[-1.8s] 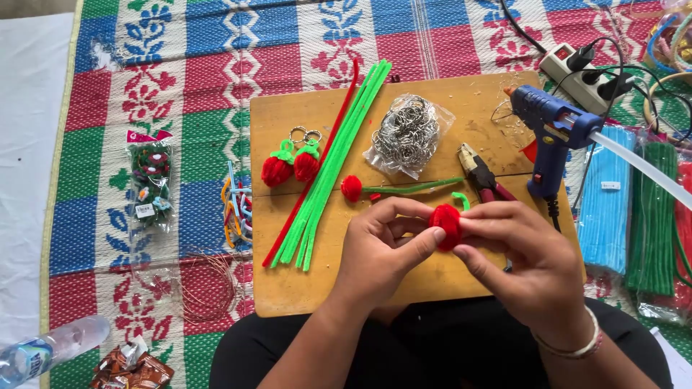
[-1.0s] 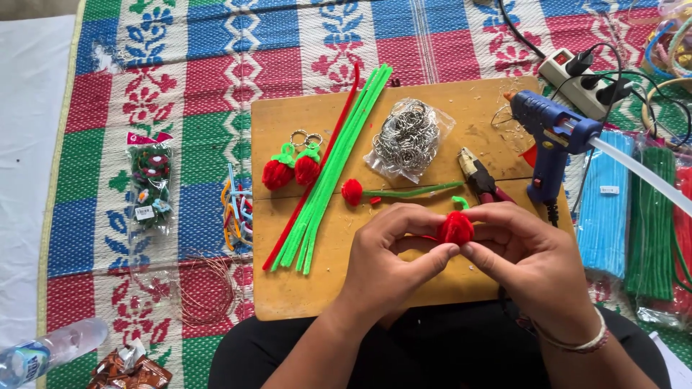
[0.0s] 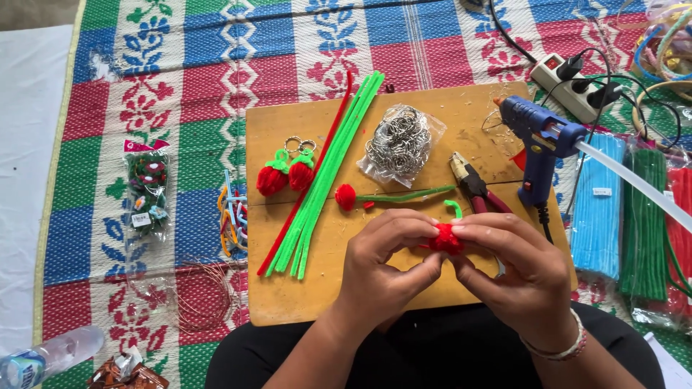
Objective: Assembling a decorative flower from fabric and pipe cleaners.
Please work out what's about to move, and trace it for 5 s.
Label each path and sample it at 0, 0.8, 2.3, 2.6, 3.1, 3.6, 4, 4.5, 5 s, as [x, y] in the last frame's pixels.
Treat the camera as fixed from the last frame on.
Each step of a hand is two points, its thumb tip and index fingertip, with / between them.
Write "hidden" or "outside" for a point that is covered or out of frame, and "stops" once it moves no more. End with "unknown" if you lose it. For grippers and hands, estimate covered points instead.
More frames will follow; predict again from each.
large red pipe-cleaner flower bud: [446, 239] [445, 241] [455, 250] [460, 252] [440, 232] [438, 239] [454, 238] [459, 238] [444, 231]
left hand: [439, 260]/[439, 236] [437, 268]/[441, 235] [446, 266]/[455, 231] [447, 270]/[455, 231] [435, 251]/[433, 219] [437, 256]/[438, 221] [451, 256]/[446, 230] [451, 263]/[443, 226] [442, 257]/[440, 215]
right hand: [453, 267]/[456, 230] [452, 267]/[477, 216] [469, 259]/[472, 253] [486, 261]/[485, 265] [514, 252]/[520, 242] [467, 259]/[460, 220] [443, 272]/[472, 201] [456, 279]/[493, 204] [441, 280]/[468, 209]

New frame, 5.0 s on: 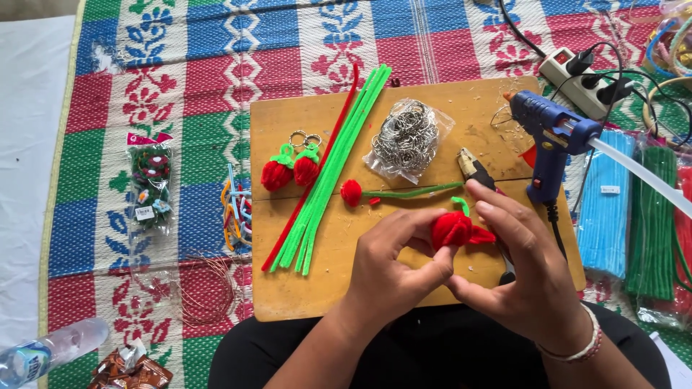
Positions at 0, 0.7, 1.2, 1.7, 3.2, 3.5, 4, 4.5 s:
large red pipe-cleaner flower bud: [451, 230] [450, 230] [449, 228] [458, 236] [456, 235] [454, 235] [453, 234] [439, 222]
left hand: [448, 256]/[448, 214] [449, 254]/[443, 214] [448, 252]/[442, 215] [452, 261]/[455, 219] [451, 258]/[450, 218] [449, 259]/[451, 218] [448, 255]/[449, 217] [437, 245]/[433, 208]
right hand: [446, 279]/[476, 208] [462, 277]/[490, 220] [471, 278]/[490, 220] [481, 243]/[501, 219] [514, 253]/[509, 243] [526, 241]/[529, 233] [523, 241]/[533, 223] [479, 278]/[468, 248]

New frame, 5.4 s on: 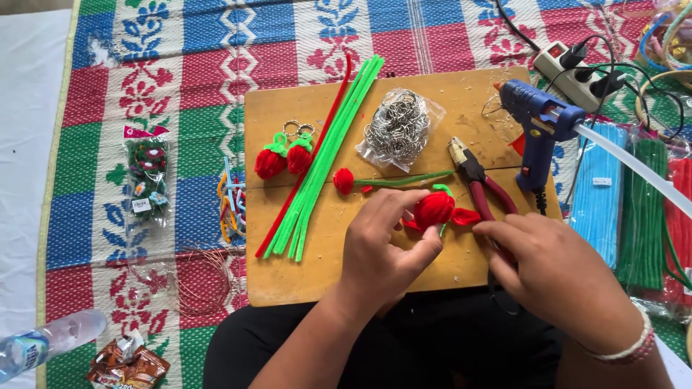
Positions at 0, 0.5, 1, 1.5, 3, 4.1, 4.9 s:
large red pipe-cleaner flower bud: [434, 210] [435, 210] [434, 211] [437, 214] [442, 213] [370, 165] [398, 202]
black-handled scissors: [497, 290] [497, 290] [497, 290] [497, 290] [497, 290] [459, 227] [468, 285]
left hand: [434, 232]/[427, 195] [434, 231]/[428, 194] [433, 232]/[428, 196] [436, 235]/[433, 197] [436, 235]/[431, 199] [375, 177]/[360, 155] [402, 219]/[396, 192]
right hand: [487, 252]/[482, 233] [495, 285]/[474, 245] [472, 315]/[456, 289] [470, 258]/[458, 198] [480, 249]/[469, 210] [471, 249]/[466, 208] [458, 315]/[455, 282]

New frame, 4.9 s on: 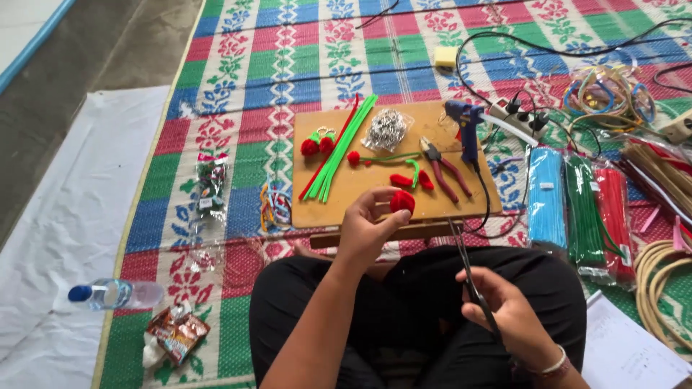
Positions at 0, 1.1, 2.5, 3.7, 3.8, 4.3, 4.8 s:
large red pipe-cleaner flower bud: [402, 202] [423, 228] [420, 231] [403, 231] [404, 229] [393, 223] [400, 222]
black-handled scissors: [470, 283] [451, 239] [486, 229] [445, 247] [443, 246] [433, 243] [437, 239]
left hand: [405, 217]/[400, 193] [424, 249]/[426, 220] [420, 249]/[425, 217] [406, 250]/[393, 218] [407, 250]/[399, 219] [392, 245]/[388, 212] [403, 244]/[402, 210]
right hand: [461, 312]/[458, 281] [433, 280]/[457, 236] [462, 263]/[482, 226] [427, 289]/[447, 233] [423, 282]/[450, 231] [417, 275]/[444, 233] [419, 270]/[447, 231]

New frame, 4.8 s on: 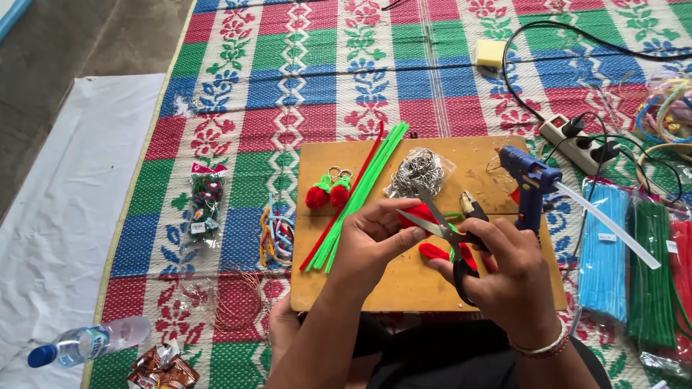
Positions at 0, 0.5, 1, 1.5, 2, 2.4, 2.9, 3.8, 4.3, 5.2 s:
large red pipe-cleaner flower bud: [416, 216] [417, 215] [413, 211] [416, 216] [417, 220] [405, 210] [407, 206] [416, 211] [419, 215] [411, 209]
black-handled scissors: [451, 236] [451, 232] [445, 228] [443, 228] [442, 232] [457, 215] [458, 216] [446, 225] stops
left hand: [418, 237]/[419, 206] [423, 232]/[422, 204] [418, 227]/[417, 201] [419, 231]/[420, 207] [428, 236]/[425, 213] [417, 223]/[410, 185] [404, 209]/[399, 190] [422, 225]/[421, 196] [428, 232]/[427, 200] [415, 220]/[412, 193]
right hand: [432, 267]/[462, 230] [427, 266]/[458, 231] [423, 265]/[453, 229] [420, 268]/[448, 228] [438, 260]/[448, 227] [434, 250]/[458, 220] [434, 253]/[458, 219] [422, 260]/[450, 221] [422, 263]/[450, 226] [428, 266]/[455, 230]

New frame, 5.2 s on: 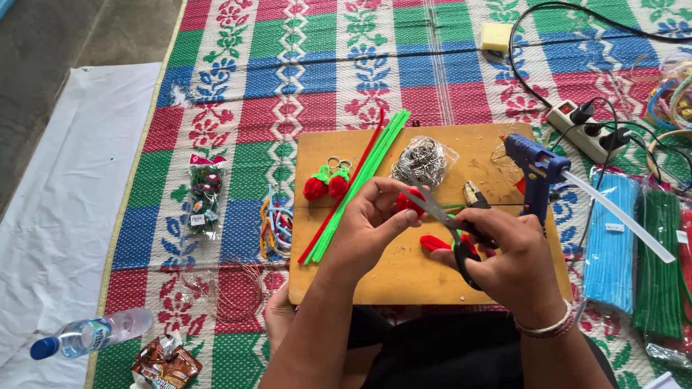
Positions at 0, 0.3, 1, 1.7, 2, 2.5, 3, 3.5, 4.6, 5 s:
large red pipe-cleaner flower bud: [411, 202] [410, 203] [405, 202] [408, 194] [406, 188] [382, 192] [413, 235] [397, 233] [404, 246] [410, 255]
black-handled scissors: [448, 221] [448, 222] [474, 205] [460, 213] [471, 212] [517, 217] [514, 211] [493, 200] stops
dark green stem: [435, 208] [435, 208] [435, 208] [435, 208] [435, 208] [435, 208] [435, 208] [435, 208] [404, 209] [407, 207]
red pipe-cleaner petal: [435, 244] [435, 244] [435, 244] [435, 244] [435, 244] [435, 244] [435, 244] [435, 244] [419, 221] [418, 226]
short curved bright green pipe cleaner: [459, 229] [459, 229] [459, 229] [459, 229] [459, 229] [459, 229] [459, 229] [459, 229] [450, 216] [447, 211]
left hand: [415, 214]/[411, 185] [417, 215]/[413, 186] [397, 197]/[403, 178] [393, 202]/[397, 171] [389, 202]/[393, 168] [387, 209]/[382, 173] [414, 251]/[409, 225] [384, 217]/[380, 196] [357, 204]/[353, 196] [349, 212]/[350, 208]
right hand: [429, 259]/[456, 222] [429, 255]/[456, 220] [451, 237]/[474, 212] [433, 250]/[459, 217] [449, 244]/[474, 208] [516, 241]/[532, 229] [524, 233]/[532, 217] [471, 238]/[476, 222] [422, 235]/[425, 225] [426, 228]/[424, 224]

